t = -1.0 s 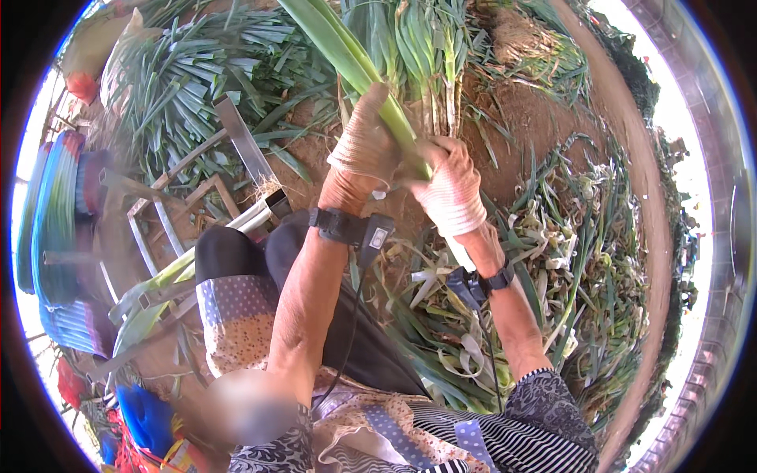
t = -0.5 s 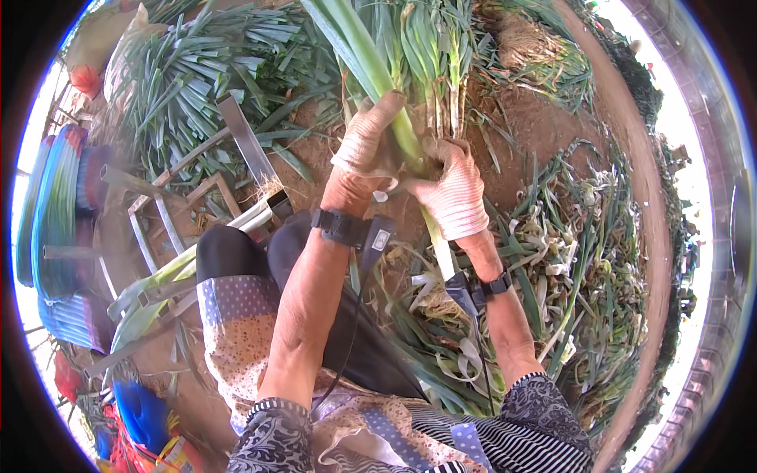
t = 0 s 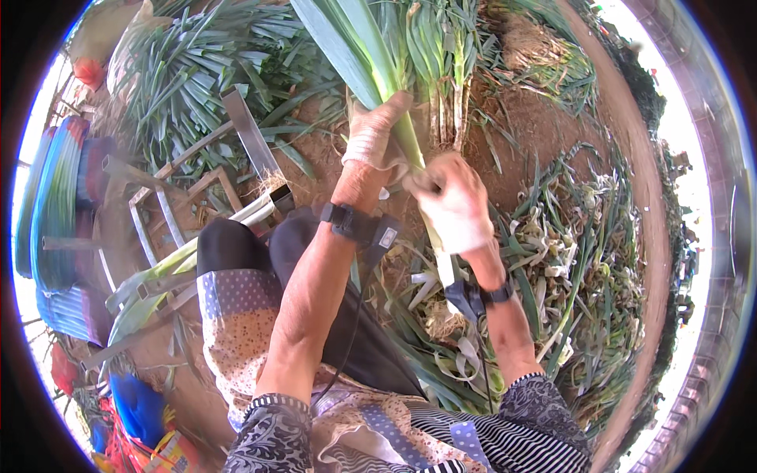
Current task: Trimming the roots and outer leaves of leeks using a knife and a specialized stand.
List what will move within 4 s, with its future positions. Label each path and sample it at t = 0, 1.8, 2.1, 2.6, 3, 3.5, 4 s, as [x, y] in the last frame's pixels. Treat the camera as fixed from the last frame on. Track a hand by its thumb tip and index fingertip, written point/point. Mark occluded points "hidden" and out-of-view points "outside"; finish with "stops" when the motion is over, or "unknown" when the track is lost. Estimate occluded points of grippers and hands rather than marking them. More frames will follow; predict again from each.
long leek with green leaves: [400, 121] [379, 125] [398, 135] [388, 140] [389, 145] [385, 141] [393, 136]
left hand: [405, 89]/[394, 83] [332, 76]/[378, 61] [355, 82]/[413, 80] [381, 75]/[396, 76] [361, 81]/[403, 81] [368, 75]/[397, 75] [383, 80]/[400, 81]
right hand: [415, 183]/[430, 181] [469, 269]/[472, 264] [440, 181]/[433, 169] [437, 223]/[434, 214] [403, 182]/[412, 177] [445, 321]/[454, 314] [427, 205]/[440, 188]

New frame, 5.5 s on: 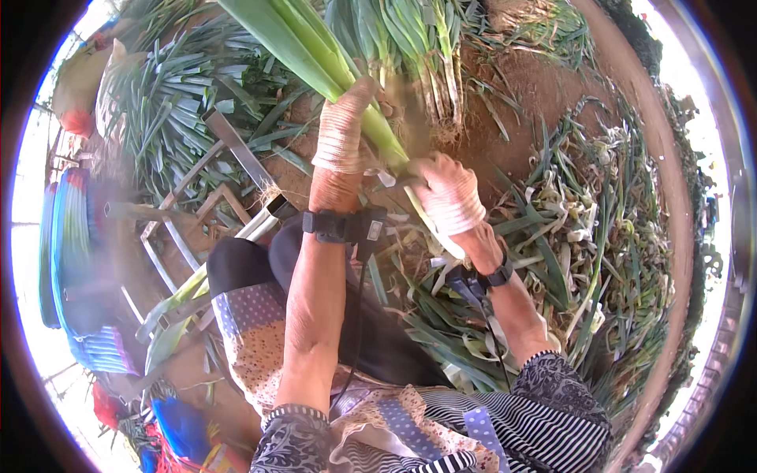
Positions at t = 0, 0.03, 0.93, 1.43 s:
long leek with green leaves: [374, 122] [373, 123] [378, 162] [374, 332]
left hand: [368, 75]/[371, 69] [366, 76]/[367, 70] [319, 119]/[379, 95] [232, 329]/[388, 303]
right hand: [409, 183]/[416, 165] [410, 191]/[418, 177] [476, 240]/[509, 220] [488, 220]/[505, 203]

